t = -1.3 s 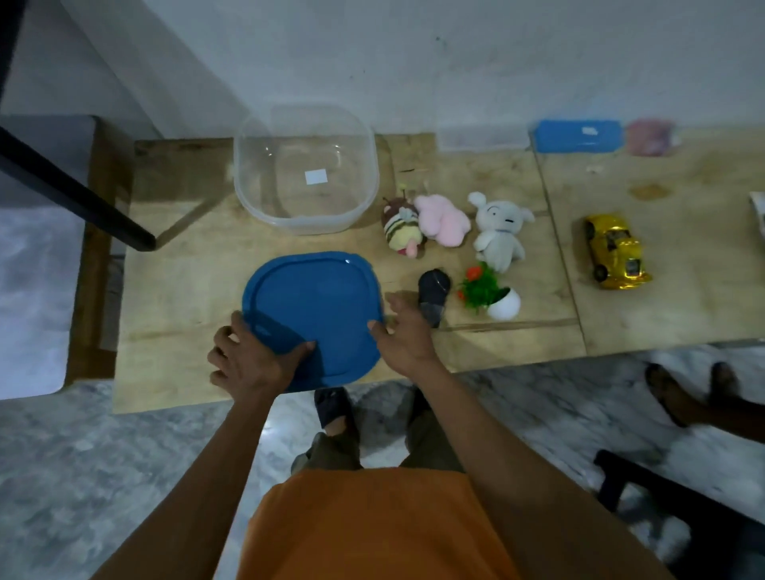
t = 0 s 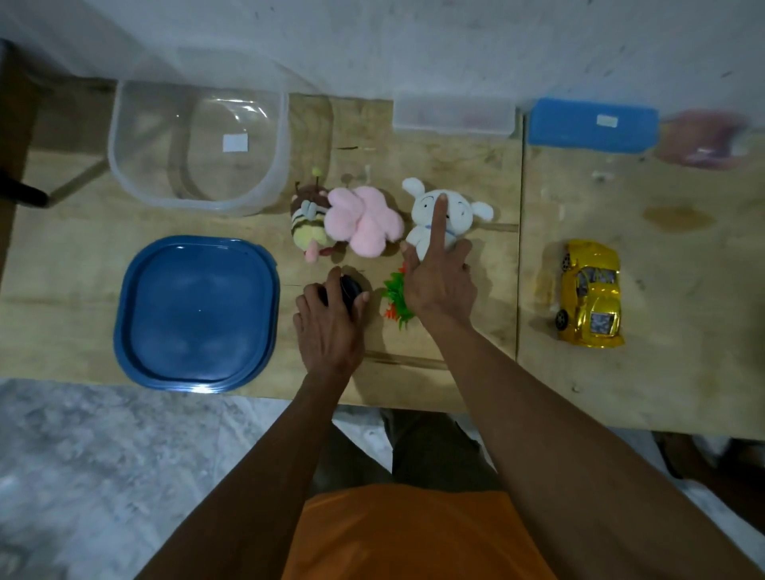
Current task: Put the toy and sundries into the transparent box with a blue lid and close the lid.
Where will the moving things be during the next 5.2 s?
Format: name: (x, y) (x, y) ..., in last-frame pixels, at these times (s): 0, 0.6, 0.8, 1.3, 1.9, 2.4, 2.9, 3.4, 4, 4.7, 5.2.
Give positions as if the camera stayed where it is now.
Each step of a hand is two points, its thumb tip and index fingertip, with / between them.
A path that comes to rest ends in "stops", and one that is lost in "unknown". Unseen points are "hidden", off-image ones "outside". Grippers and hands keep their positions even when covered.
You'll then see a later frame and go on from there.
white plush dog: (440, 227) (461, 189) (350, 124) (201, 82) (230, 109) stops
small artificial plant in white pot: (403, 297) (411, 285) (315, 230) (185, 166) (214, 191) (229, 187) stops
small black and grey object: (344, 294) (322, 293) (188, 224) (148, 94) (182, 104) (184, 122) stops
striped plush bee: (311, 222) (311, 222) (311, 222) (311, 222) (311, 222) (311, 222) (319, 225) (325, 225) (171, 106) (174, 108) (163, 148)
pink plush flower: (363, 220) (363, 220) (363, 220) (363, 220) (363, 220) (363, 220) (367, 228) (381, 228) (234, 111) (233, 130) (251, 138)
left hand: (363, 293)/(335, 276) (344, 288)/(317, 272) (203, 200)/(186, 201) (149, 77)/(147, 90) (168, 90)/(192, 116) (285, 158)/(291, 145) (326, 208)/(319, 197) (315, 196)/(322, 196) (135, 80)/(170, 112) (162, 97)/(168, 82) (123, 266)/(108, 253)
right hand: (410, 242)/(445, 199) (429, 212)/(485, 158) (323, 146)/(373, 78) (175, 95)/(191, 39) (206, 111)/(228, 77) (383, 172)/(394, 150) (374, 220)/(383, 183) (374, 210)/(390, 193) (212, 106)/(239, 89) (218, 110)/(239, 77) (255, 262)/(265, 239)

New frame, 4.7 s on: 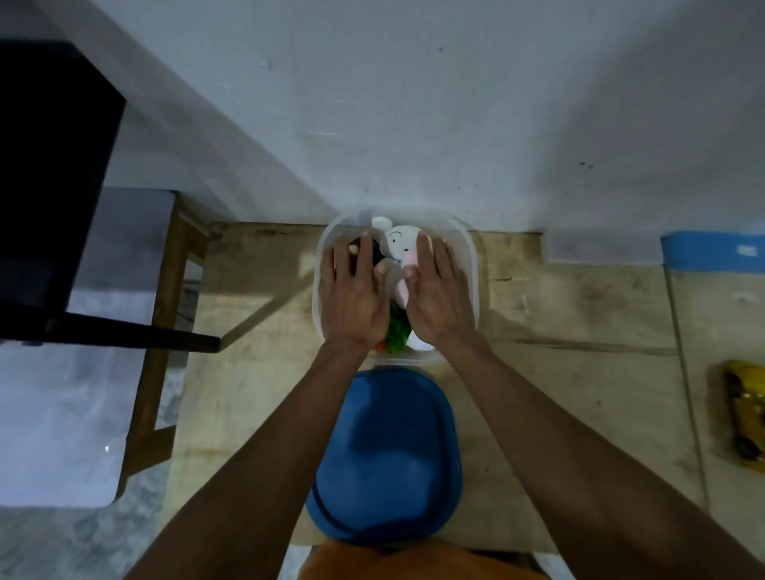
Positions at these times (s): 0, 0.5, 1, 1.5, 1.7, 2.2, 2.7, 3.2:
blue plastic lid: (385, 454) (385, 454) (387, 480) (389, 466) (398, 367) (398, 283) stops
striped plush bee: (361, 261) (347, 297) (347, 297) (347, 297) hidden hidden hidden hidden
pink plush flower: (410, 275) (427, 281) (427, 281) (427, 281) hidden hidden hidden hidden
left hand: (375, 264)/(361, 241) (344, 432)/(312, 411) (338, 492)/(299, 470) (340, 475)/(279, 427) (354, 377)/(303, 336) (361, 280)/(325, 257) (377, 283)/(332, 243) (384, 282)/(335, 242)
right hand: (414, 267)/(427, 234) (467, 419)/(470, 392) (450, 482)/(468, 443) (456, 483)/(502, 437) (459, 379)/(503, 338) (448, 288)/(484, 259) (419, 293)/(460, 250) (417, 288)/(454, 248)

